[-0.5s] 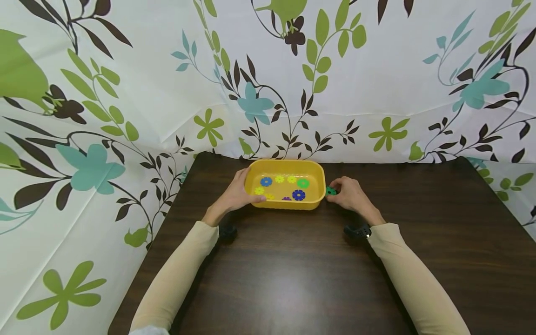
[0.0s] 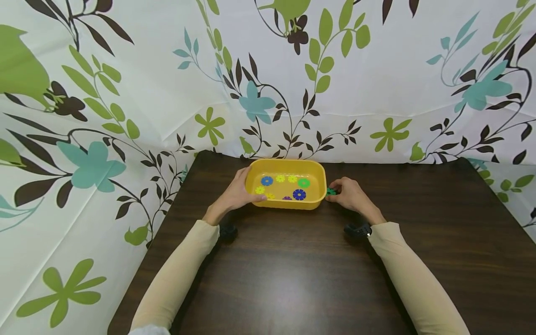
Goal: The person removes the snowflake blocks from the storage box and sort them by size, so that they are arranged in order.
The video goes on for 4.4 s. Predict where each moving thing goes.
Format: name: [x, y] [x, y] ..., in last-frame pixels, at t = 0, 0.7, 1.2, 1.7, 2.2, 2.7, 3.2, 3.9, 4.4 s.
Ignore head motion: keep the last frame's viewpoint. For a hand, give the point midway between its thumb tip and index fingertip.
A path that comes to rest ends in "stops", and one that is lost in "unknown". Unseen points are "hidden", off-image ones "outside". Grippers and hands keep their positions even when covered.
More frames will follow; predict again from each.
right hand: [328, 195] [313, 180] [295, 195] [295, 197] [295, 198] [294, 197] [297, 198] [301, 197] [302, 193]

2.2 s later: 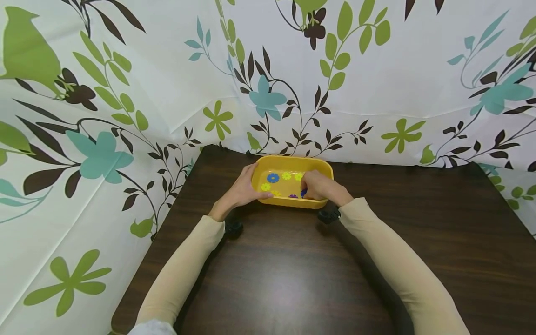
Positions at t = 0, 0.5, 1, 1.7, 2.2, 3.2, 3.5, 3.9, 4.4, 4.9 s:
dark blue snowflake block: [304, 193] [304, 192] [305, 194] [308, 194] [312, 188] [349, 187] [351, 190] stops
right hand: [302, 197] [301, 196] [304, 197] [308, 196] [310, 192] [347, 189] [351, 193] [351, 197] [350, 198] [350, 192]

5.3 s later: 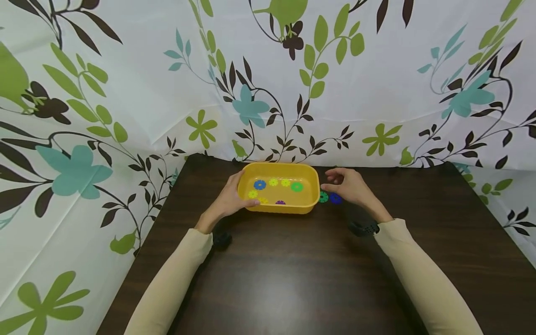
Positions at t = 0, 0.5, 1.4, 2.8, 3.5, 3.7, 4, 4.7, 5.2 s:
light green snowflake block: [296, 186] [296, 186] [293, 186] [302, 181] [331, 187] [340, 190] [348, 194] [350, 198] [348, 200]
right hand: [324, 181] [298, 185] [295, 190] [301, 184] [332, 190] [340, 192] [349, 196] [351, 200] [344, 191]

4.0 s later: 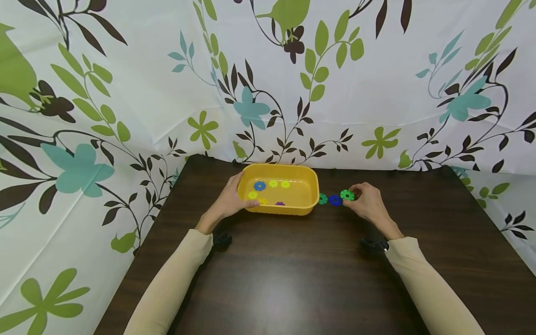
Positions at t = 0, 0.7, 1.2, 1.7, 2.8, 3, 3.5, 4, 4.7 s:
light blue snowflake block: [260, 185] [260, 185] [260, 185] [260, 185] [257, 185] [257, 185] [257, 185] [258, 186] [279, 182]
right hand: [348, 198] [350, 202] [343, 193] [291, 187] [256, 189] [254, 188] [256, 190] [258, 191] [276, 185]

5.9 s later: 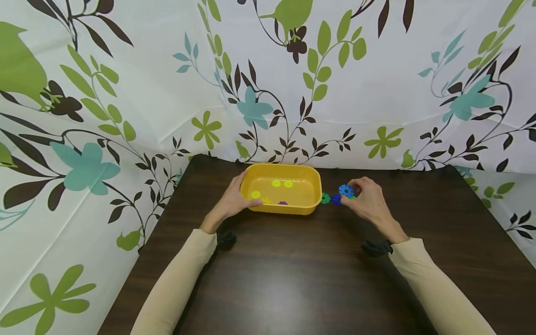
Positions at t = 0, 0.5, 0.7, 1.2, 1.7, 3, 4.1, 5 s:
light blue snowflake block: [346, 191] [364, 196] [366, 199] [367, 200] hidden [366, 201] stops
right hand: [347, 194] [364, 199] [367, 201] [368, 202] [350, 185] [263, 202] [264, 202] [272, 197]

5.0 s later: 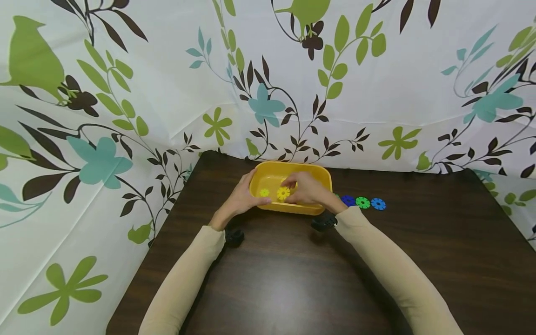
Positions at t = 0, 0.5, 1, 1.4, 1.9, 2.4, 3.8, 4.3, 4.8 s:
yellow snowflake block: [284, 194] [300, 189] [332, 191] [358, 195] [386, 196] [395, 201] hidden [395, 204] [395, 204]
right hand: [281, 196] [298, 192] [331, 193] [358, 197] [387, 198] [396, 203] [356, 188] [306, 195] [293, 203]

